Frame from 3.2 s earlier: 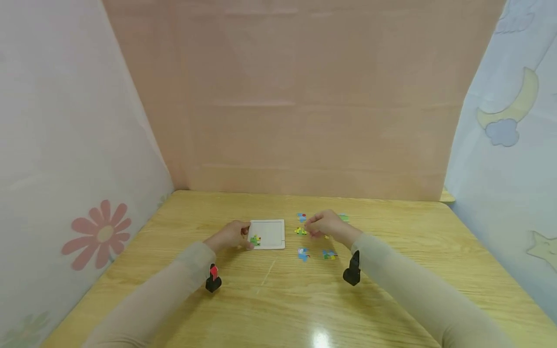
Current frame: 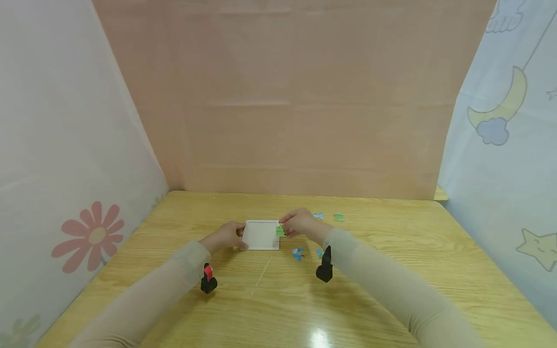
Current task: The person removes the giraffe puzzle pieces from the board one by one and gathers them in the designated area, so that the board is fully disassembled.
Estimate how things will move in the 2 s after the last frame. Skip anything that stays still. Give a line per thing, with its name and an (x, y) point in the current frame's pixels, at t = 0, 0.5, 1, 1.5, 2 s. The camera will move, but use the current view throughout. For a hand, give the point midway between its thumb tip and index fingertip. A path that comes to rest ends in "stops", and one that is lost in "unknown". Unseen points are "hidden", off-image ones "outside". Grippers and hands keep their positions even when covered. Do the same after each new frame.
green giraffe puzzle piece: (280, 232) (304, 228) (320, 230) (340, 239) (349, 255)
right hand: (285, 228) (310, 224) (327, 227) (344, 238) (353, 252)

